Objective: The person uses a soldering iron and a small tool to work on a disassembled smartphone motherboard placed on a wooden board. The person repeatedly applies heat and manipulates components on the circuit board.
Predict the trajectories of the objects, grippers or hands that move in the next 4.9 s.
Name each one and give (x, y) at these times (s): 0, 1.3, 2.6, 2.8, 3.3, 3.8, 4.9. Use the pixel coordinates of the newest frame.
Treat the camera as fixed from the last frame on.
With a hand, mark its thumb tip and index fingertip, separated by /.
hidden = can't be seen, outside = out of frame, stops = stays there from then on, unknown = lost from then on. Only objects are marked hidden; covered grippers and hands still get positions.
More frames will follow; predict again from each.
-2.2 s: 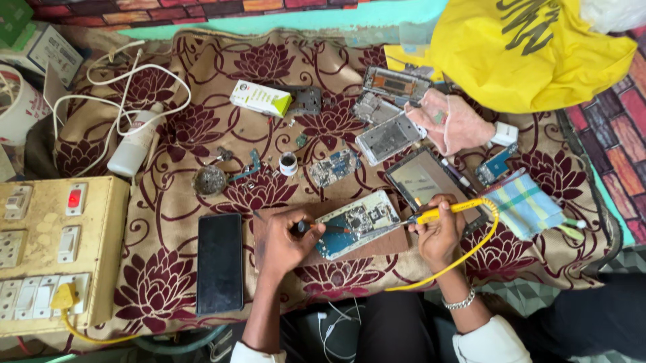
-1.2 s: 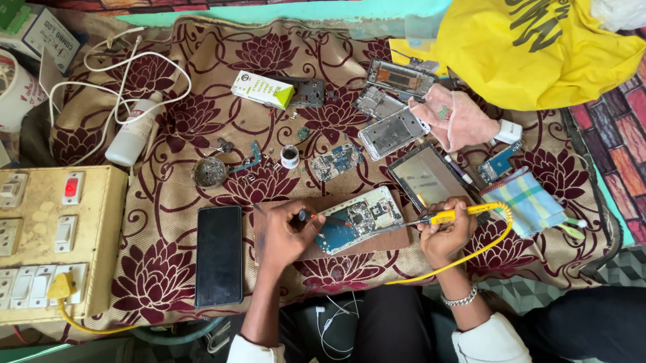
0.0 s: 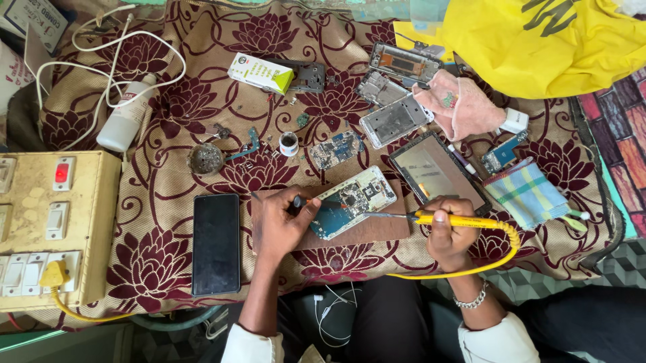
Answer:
yellow soldering iron: (428, 218) (436, 207) (434, 203) stops
right hand: (440, 217)/(441, 211) (451, 193)/(447, 198) (446, 187)/(441, 196) (447, 186)/(441, 195) (454, 184)/(441, 193) stops

